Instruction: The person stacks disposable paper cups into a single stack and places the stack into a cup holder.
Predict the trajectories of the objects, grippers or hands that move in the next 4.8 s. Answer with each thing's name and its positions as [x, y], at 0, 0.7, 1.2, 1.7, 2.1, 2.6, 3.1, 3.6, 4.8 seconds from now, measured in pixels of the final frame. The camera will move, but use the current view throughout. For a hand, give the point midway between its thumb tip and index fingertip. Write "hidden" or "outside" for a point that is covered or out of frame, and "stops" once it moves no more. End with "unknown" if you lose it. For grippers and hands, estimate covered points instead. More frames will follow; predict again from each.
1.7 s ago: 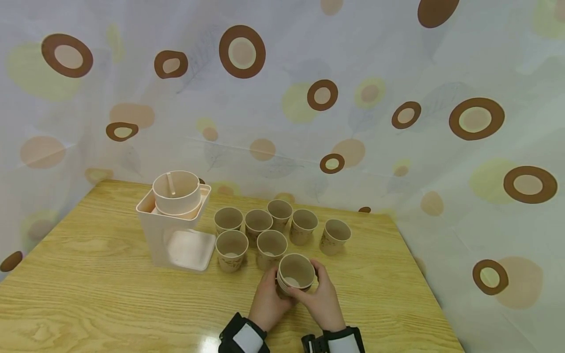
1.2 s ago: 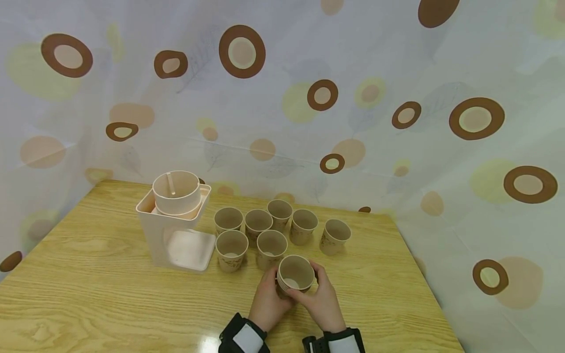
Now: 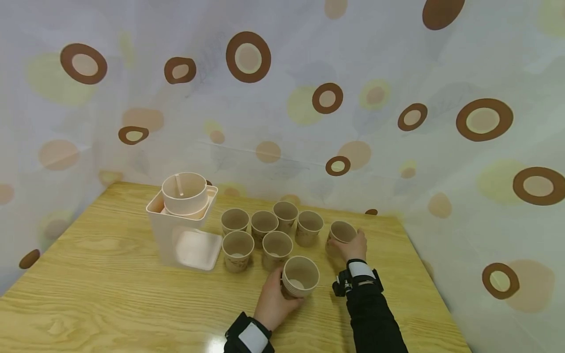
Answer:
stack of brown paper cups: [299, 278] [299, 279] [299, 278] [299, 278] [300, 278] [297, 286] [294, 287] stops
brown paper cup: [341, 237] [351, 245] [358, 245] [357, 240] [338, 242] [308, 255] [303, 261] [302, 269] [301, 275]
right hand: [350, 232] [358, 239] [365, 236] [365, 232] [346, 235] [316, 246] [309, 252] [308, 260] [307, 268]

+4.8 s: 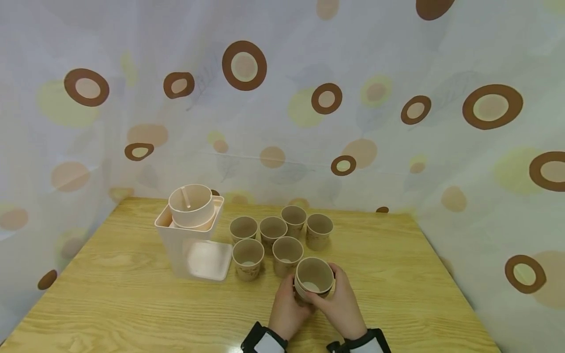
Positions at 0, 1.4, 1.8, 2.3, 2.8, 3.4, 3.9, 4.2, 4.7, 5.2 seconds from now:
stack of brown paper cups: [308, 296] [311, 293] [311, 292] [310, 291] [310, 290] [311, 290] [319, 288] [322, 295] stops
brown paper cup: [248, 259] [248, 259] [248, 259] [248, 258] [244, 258] [277, 249] [313, 255] [321, 263] stops
left hand: [315, 284] [296, 275] [261, 248] [256, 249] [251, 249] [284, 237] [318, 245] [325, 252] [329, 256] [329, 257]

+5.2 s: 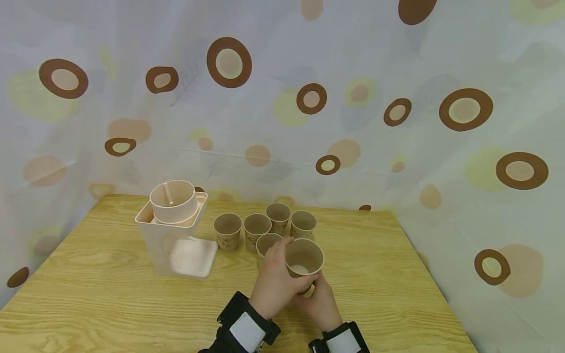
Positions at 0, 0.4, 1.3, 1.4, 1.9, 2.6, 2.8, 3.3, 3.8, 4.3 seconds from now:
brown paper cup: [303, 262] [302, 262] [300, 265] [300, 265] [300, 268] [299, 268] [299, 268] [298, 271] stops
left hand: [311, 252] [310, 252] [306, 256] [307, 258] [307, 261] [307, 261] [306, 262] stops

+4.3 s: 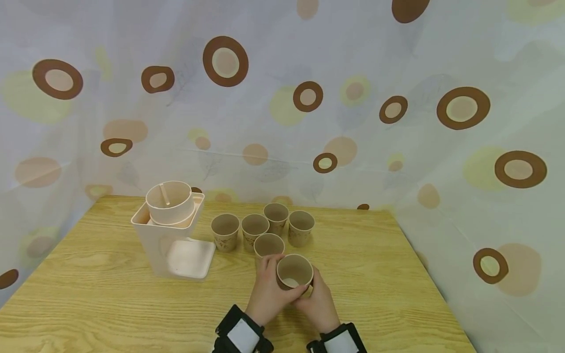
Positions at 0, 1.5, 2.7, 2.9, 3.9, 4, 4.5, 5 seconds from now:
stack of brown paper cups: [305, 293] [292, 285] [290, 278] [288, 277] [292, 277] stops
brown paper cup: [268, 248] [269, 252] [261, 241] [263, 238] [289, 242] [289, 242] [291, 244] [292, 249]
left hand: [302, 266] [276, 251] [270, 237] [271, 235] [295, 239] [295, 239] [297, 240] [299, 244]

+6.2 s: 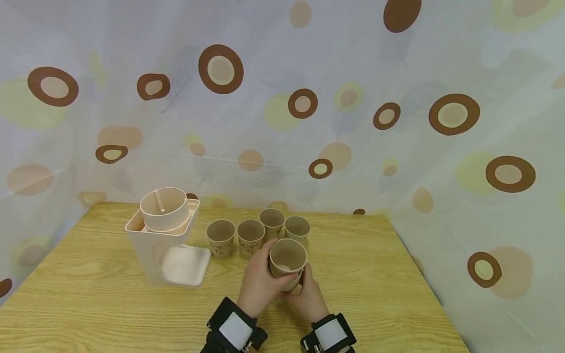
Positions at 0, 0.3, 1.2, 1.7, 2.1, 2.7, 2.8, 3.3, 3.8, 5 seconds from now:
left hand: [294, 252] [293, 255] [293, 257] [293, 258] [292, 259] [292, 260] [292, 260] [292, 260] [290, 260] [226, 235]

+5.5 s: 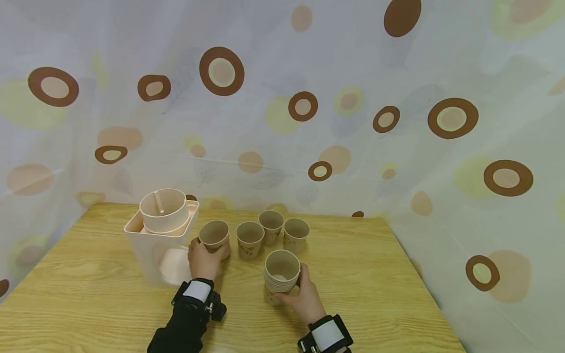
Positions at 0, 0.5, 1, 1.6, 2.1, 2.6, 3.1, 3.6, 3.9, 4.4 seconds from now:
brown paper cup: [215, 239] [215, 242] [223, 238] [242, 231] [279, 237] [288, 240] [289, 246] [290, 251] [287, 252] [286, 255]
left hand: [224, 238] [225, 242] [232, 238] [251, 230] [286, 235] [294, 238] [293, 242] [295, 246] stops

